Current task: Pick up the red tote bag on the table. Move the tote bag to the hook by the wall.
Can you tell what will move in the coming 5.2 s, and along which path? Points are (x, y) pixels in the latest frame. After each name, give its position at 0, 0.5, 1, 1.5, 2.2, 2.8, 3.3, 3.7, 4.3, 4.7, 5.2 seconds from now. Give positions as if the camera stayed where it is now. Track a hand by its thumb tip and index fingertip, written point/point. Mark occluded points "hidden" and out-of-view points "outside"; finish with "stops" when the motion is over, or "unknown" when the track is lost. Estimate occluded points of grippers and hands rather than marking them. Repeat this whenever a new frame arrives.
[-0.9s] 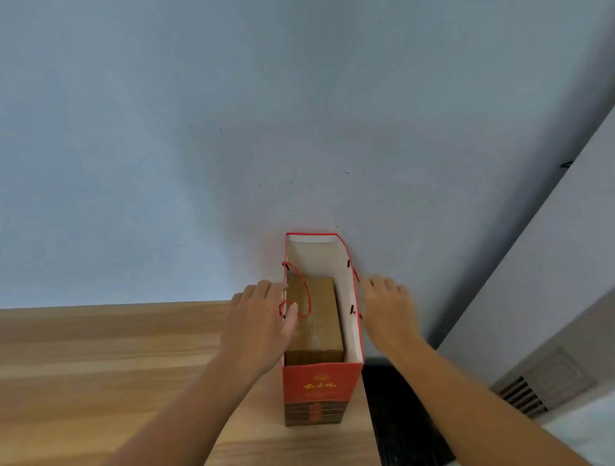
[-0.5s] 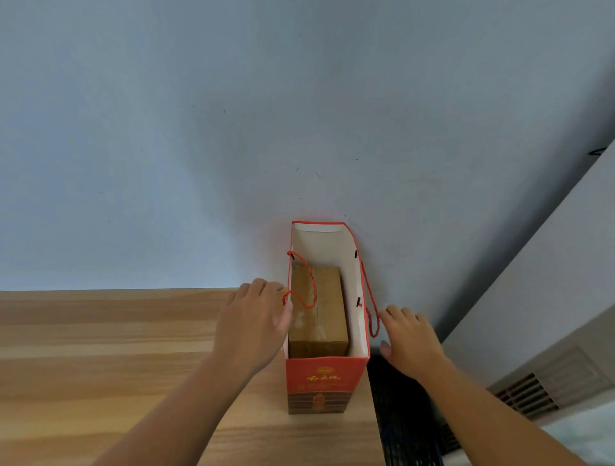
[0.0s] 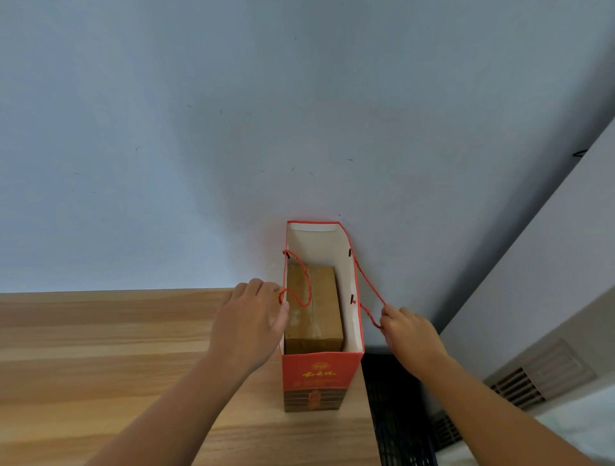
red paper tote bag: (320, 323) (316, 329) (320, 322) (330, 335) (238, 361) outside hidden hidden hidden hidden hidden
left hand: (288, 301)/(280, 289) (302, 295)/(305, 278) (312, 285)/(321, 275) (347, 254)/(356, 240) (255, 262)/(262, 244) (46, 372)/(56, 360) unknown
right hand: (397, 346)/(393, 335) (384, 277)/(370, 268) (372, 265)/(364, 263) (346, 243)/(342, 239) (280, 242)/(278, 232) (122, 341)/(130, 344) unknown

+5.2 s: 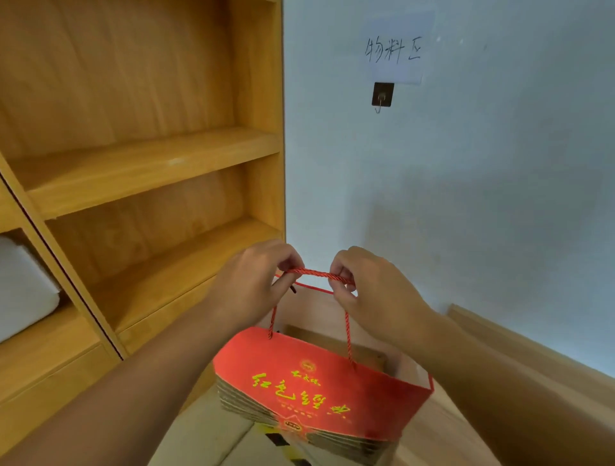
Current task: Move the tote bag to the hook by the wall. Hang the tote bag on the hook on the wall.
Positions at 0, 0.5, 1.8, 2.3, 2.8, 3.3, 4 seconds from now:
red paper tote bag: (315, 382) (216, 279) (290, 197) (316, 157) (339, 153) (350, 152) (348, 163)
left hand: (297, 274)/(301, 272) (241, 214)/(243, 212) (308, 138)/(309, 134) (334, 109)/(335, 104) (355, 104)/(355, 101) (366, 106)/(366, 104) (366, 119)/(363, 120)
right hand: (334, 277)/(334, 281) (263, 223)/(263, 224) (324, 139)/(325, 140) (349, 110)/(350, 110) (370, 104)/(373, 101) (384, 106)/(383, 104) (376, 116)/(377, 117)

